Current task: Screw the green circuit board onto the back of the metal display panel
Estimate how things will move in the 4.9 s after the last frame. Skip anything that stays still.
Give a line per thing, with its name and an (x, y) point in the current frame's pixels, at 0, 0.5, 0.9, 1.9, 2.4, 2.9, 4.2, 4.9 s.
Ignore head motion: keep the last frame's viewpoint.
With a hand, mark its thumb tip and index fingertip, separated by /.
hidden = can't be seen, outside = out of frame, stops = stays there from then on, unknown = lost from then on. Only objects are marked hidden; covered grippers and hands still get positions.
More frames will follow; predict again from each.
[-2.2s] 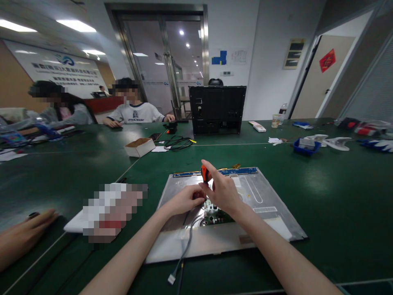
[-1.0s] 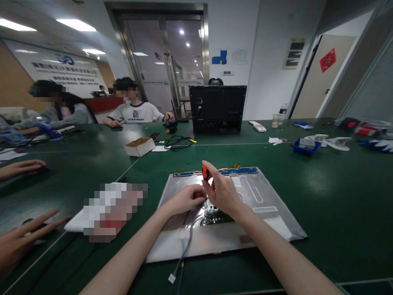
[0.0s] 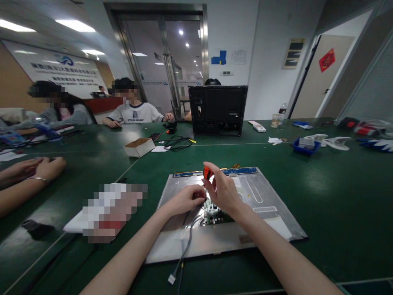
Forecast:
right hand: (205, 179)/(204, 165) (205, 178)/(203, 166) (209, 178)/(205, 164) (209, 181)/(204, 177) (196, 168)/(205, 172) (205, 174)/(206, 173) (193, 178)/(194, 175) (197, 177)/(204, 174)

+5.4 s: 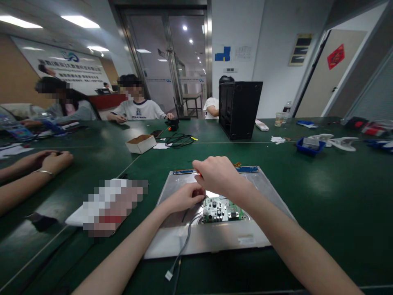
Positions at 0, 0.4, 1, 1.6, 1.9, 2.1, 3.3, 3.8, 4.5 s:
right hand: (199, 173)/(198, 172) (205, 176)/(199, 170) (206, 181)/(196, 174) (194, 172)/(202, 172) (199, 172)/(198, 169) (200, 173)/(198, 168) (201, 174)/(199, 170) (194, 176)/(199, 170) (204, 174)/(200, 169)

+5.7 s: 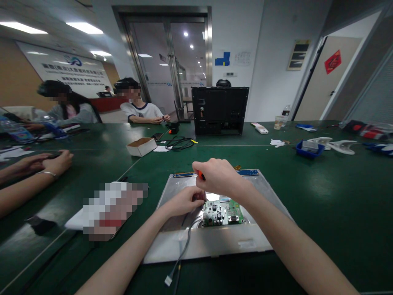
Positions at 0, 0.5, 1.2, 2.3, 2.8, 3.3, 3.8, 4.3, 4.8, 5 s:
right hand: (200, 176)/(198, 176) (199, 172)/(202, 174) (195, 176)/(202, 176) (197, 174)/(195, 172) (192, 178)/(200, 174) (201, 176)/(197, 172) (192, 178)/(204, 172) (204, 177)/(200, 172) (194, 178)/(201, 178) (201, 175)/(199, 175)

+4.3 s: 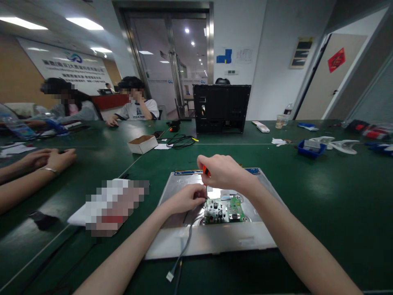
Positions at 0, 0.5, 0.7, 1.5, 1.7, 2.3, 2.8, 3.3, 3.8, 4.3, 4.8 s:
right hand: (206, 175)/(201, 170) (196, 176)/(202, 176) (203, 173)/(200, 173) (200, 173)/(201, 172) (206, 175)/(203, 171) (200, 174)/(203, 176) (206, 179)/(196, 175) (196, 175)/(201, 173) (203, 169)/(203, 167) (203, 172)/(200, 167) (197, 179)/(200, 170)

